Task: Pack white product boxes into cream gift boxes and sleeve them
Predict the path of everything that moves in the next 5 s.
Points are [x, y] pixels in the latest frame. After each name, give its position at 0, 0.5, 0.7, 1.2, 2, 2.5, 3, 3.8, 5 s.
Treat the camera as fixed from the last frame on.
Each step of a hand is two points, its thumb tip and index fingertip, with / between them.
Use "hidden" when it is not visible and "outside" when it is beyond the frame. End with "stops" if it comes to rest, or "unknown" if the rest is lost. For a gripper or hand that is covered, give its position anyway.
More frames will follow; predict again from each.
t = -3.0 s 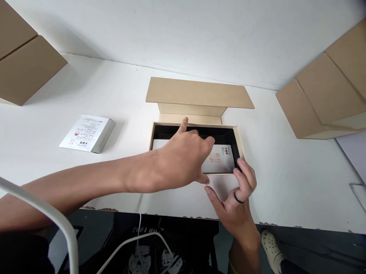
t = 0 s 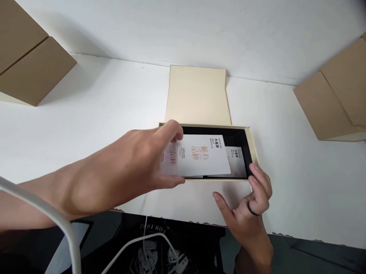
cream gift box with hinged lid: [206, 141] [206, 141] [206, 141] [206, 141] [206, 141] [206, 141] [206, 138] [208, 159] [206, 157]
white product box: [201, 155] [233, 161] [232, 161] [230, 161] [227, 162] [228, 165] stops
white product box: [170, 158] [170, 158] [170, 158] [188, 162] [186, 160] [178, 163] stops
left hand: [174, 174]/[180, 148] [219, 194]/[217, 154] [199, 192]/[213, 146] [192, 180]/[198, 149] [191, 178]/[199, 151] [159, 180]/[164, 147] [157, 180]/[155, 134] [144, 198]/[138, 148] [158, 195]/[165, 128]
right hand: [215, 191]/[248, 179] [217, 190]/[253, 180] [216, 189]/[250, 178] [220, 187]/[220, 164] [211, 181]/[210, 169] [231, 95]/[238, 85] [228, 79]/[233, 74] [306, 229]/[278, 162] [235, 210]/[256, 193]

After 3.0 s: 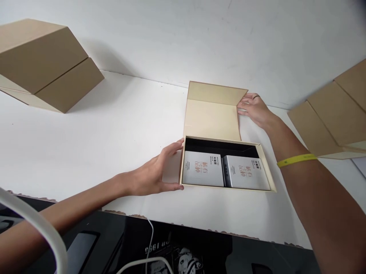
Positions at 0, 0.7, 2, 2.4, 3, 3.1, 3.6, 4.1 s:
cream gift box with hinged lid: [223, 148] [230, 166] [226, 165] [226, 157] [224, 156] [225, 155] [224, 152] [221, 153]
left hand: [180, 185]/[184, 143] [168, 202]/[172, 154] [182, 198]/[196, 139] [189, 198]/[197, 148] [194, 191]/[199, 151] stops
right hand: [238, 102]/[241, 97] [318, 228]/[288, 171] [252, 216]/[271, 199] unknown

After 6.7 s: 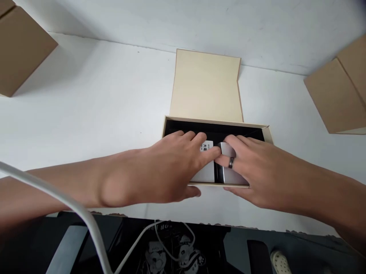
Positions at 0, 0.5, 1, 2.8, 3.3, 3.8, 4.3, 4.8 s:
white product box: [196, 162] [194, 161] [190, 160] [193, 160] [193, 160] [192, 158] [189, 157] [181, 163]
left hand: [197, 187]/[210, 159] [208, 188]/[206, 167] [204, 179]/[215, 153] [195, 178]/[200, 151] [194, 178]/[200, 151] [195, 179]/[198, 152] [193, 177]/[199, 152] [186, 183]/[192, 158]
right hand: [224, 182]/[221, 166] [224, 183]/[238, 179] [217, 185]/[225, 177] unknown

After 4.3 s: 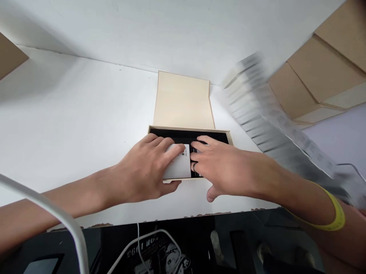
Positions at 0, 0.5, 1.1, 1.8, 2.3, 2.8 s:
cream gift box with hinged lid: [189, 142] [189, 142] [189, 142] [175, 147] [186, 162] [188, 176]
white product box: [207, 161] [208, 163] [207, 167] [207, 167] [213, 171] hidden
white product box: [173, 161] [167, 167] [159, 173] [152, 173] [152, 173] hidden
left hand: [177, 177]/[181, 154] [171, 183]/[175, 160] [173, 182]/[172, 161] [160, 83]/[147, 88] [118, 132]/[123, 98] [144, 232]/[129, 153]
right hand: [207, 203]/[209, 178] [199, 207]/[201, 181] [191, 193]/[195, 195] [181, 200]/[186, 192] outside/[230, 264] [229, 211]/[245, 192]

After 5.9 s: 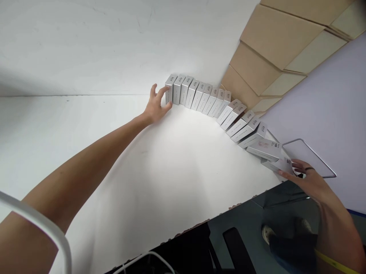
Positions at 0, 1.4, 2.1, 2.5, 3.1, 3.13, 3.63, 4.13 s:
pair of white product boxes: hidden [252, 156] [254, 153] [257, 156] [268, 154] [270, 154] [256, 145] [257, 142]
left hand: [174, 106]/[169, 92] [217, 148]/[218, 136] [196, 148]/[195, 139] [193, 145]/[194, 137] [191, 144]/[195, 138] [191, 144]/[195, 139] [186, 120]/[183, 108] [178, 79]/[172, 83]

